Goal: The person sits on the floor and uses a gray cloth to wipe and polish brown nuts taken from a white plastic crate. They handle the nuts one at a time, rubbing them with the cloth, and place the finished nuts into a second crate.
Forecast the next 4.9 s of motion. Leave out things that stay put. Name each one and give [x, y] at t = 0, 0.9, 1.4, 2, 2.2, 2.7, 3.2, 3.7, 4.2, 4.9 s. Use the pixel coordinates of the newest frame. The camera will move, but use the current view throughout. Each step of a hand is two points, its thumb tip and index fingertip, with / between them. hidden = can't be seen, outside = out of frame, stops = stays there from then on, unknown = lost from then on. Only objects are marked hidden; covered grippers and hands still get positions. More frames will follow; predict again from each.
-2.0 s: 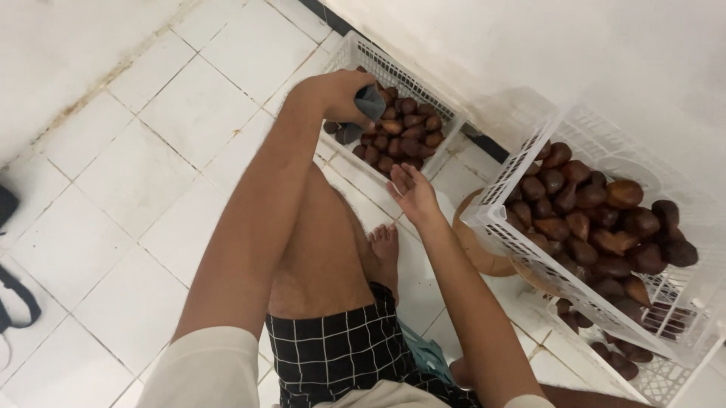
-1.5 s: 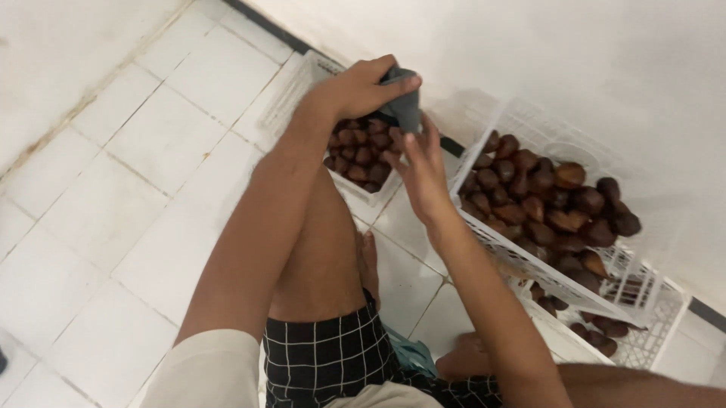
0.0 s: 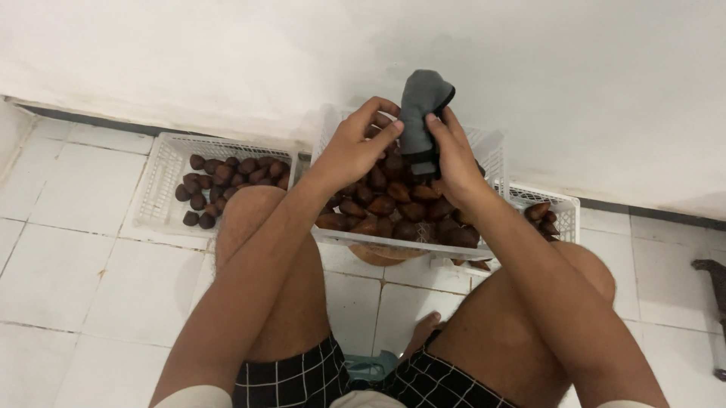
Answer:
gray cloth with black trim: [423, 116] [427, 116] [420, 134] [417, 122] [424, 108] [433, 115] [422, 129] [423, 133] [458, 115] [509, 125]
left hand: [402, 120]/[401, 112] [416, 132]/[397, 117] [393, 131]/[402, 108] [389, 115]/[387, 113] [390, 119]/[378, 80] [400, 127]/[407, 98] [407, 141]/[414, 114] [408, 139]/[412, 94] [443, 153]/[450, 142] [359, 192]/[343, 187]
right hand: [418, 101]/[435, 98] [455, 110]/[453, 85] [440, 133]/[452, 117] [462, 114]/[453, 120] [444, 113]/[467, 81] [467, 111]/[457, 96] [454, 134]/[434, 101] [409, 143]/[428, 111] [466, 128]/[458, 109] [526, 120]/[516, 108]

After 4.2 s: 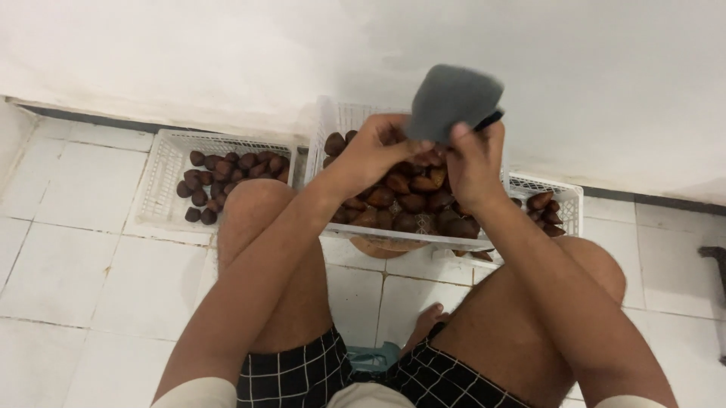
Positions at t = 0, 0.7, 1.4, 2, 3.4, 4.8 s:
gray cloth with black trim: [454, 104] [508, 113] [429, 143] [406, 145] [391, 133] [408, 124]
large brown nut (salak fruit): hidden hidden hidden hidden [427, 150] [447, 114]
left hand: [439, 144]/[446, 132] [358, 185]/[341, 179] [414, 150]/[409, 90] [413, 155]/[398, 122] [400, 126]/[388, 112] [418, 116]/[411, 105]
right hand: [461, 117]/[454, 97] [525, 108]/[514, 95] [458, 105]/[448, 68] [436, 96]/[412, 92] [408, 168]/[429, 119] [431, 138]/[441, 84]

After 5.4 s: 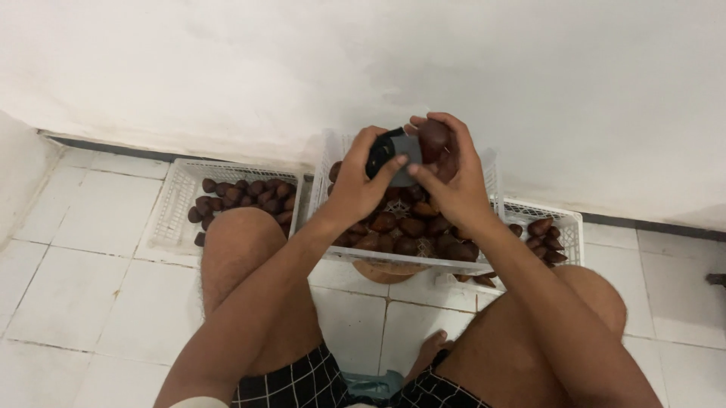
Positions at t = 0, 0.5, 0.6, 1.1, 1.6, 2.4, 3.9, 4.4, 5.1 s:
gray cloth with black trim: [395, 156] [395, 157] [394, 152] [387, 142] [382, 140] [381, 141] [376, 131] [392, 148] [381, 136]
large brown nut (salak fruit): [433, 138] [435, 136] [434, 138] [427, 135] [420, 143] [435, 125] [425, 134] [444, 123] [428, 132]
left hand: [405, 150]/[398, 139] [403, 153]/[396, 139] [404, 148]/[398, 137] [396, 137]/[394, 129] [391, 134]/[386, 129] [392, 138]/[384, 129] [385, 129]/[377, 116] [399, 159]/[396, 137] [395, 139]/[385, 121]
right hand: [416, 158]/[430, 117] [421, 149]/[433, 113] [422, 149]/[432, 115] [434, 143]/[431, 118] [412, 159]/[422, 119] [448, 138]/[451, 108] [425, 147]/[428, 111] [439, 142]/[461, 95] [438, 139]/[437, 114]

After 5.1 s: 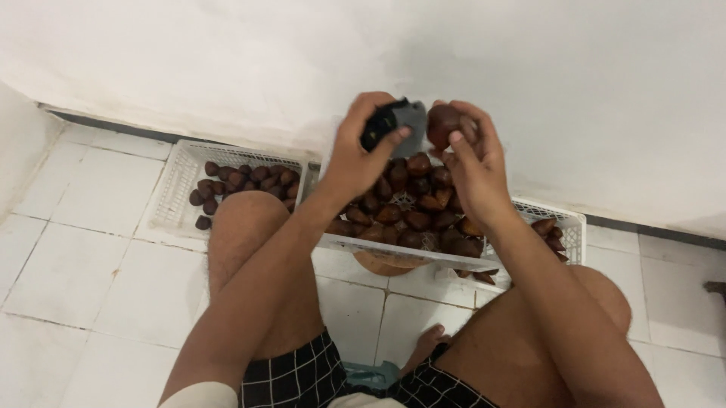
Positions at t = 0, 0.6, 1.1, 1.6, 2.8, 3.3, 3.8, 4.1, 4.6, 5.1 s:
gray cloth with black trim: [396, 126] [405, 136] [397, 122] [397, 125] [400, 136] [411, 155] [410, 145] [407, 142] [409, 144] [398, 131]
large brown nut (salak fruit): [444, 125] [446, 123] [439, 129] [453, 110] [451, 121] [454, 130] [450, 134] [450, 131] [461, 116] [444, 124]
left hand: [410, 130]/[401, 111] [418, 136]/[413, 119] [408, 118]/[401, 102] [408, 129]/[401, 109] [412, 142]/[406, 120] [419, 158]/[417, 139] [422, 148]/[416, 129] [415, 140]/[411, 121] [419, 144]/[415, 124] [411, 128]/[402, 111]
right hand: [454, 132]/[454, 106] [449, 135]/[450, 104] [449, 133]/[445, 105] [463, 123]/[466, 92] [457, 129]/[463, 96] [475, 124]/[457, 103] [463, 128]/[440, 117] [442, 138]/[437, 112] [457, 127]/[475, 95] [438, 138]/[455, 104]

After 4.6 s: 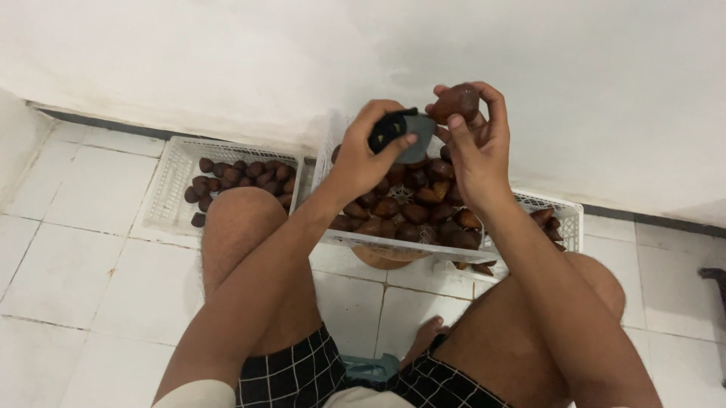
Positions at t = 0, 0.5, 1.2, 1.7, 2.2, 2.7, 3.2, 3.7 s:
gray cloth with black trim: [403, 134] [391, 121] [385, 118] [385, 117] [399, 131] stops
large brown nut (salak fruit): [455, 104] [438, 113] [426, 119] [427, 120] [438, 130] [434, 124] stops
left hand: [413, 134]/[409, 113] [404, 118]/[395, 101] [398, 112]/[388, 99] [401, 115]/[390, 102] [410, 130]/[402, 113] stops
right hand: [451, 116]/[469, 83] [432, 127]/[449, 92] [419, 141]/[433, 99] [440, 134]/[434, 97] [421, 144]/[428, 107] [438, 128]/[434, 103] [426, 135]/[428, 100] [454, 115]/[432, 100]

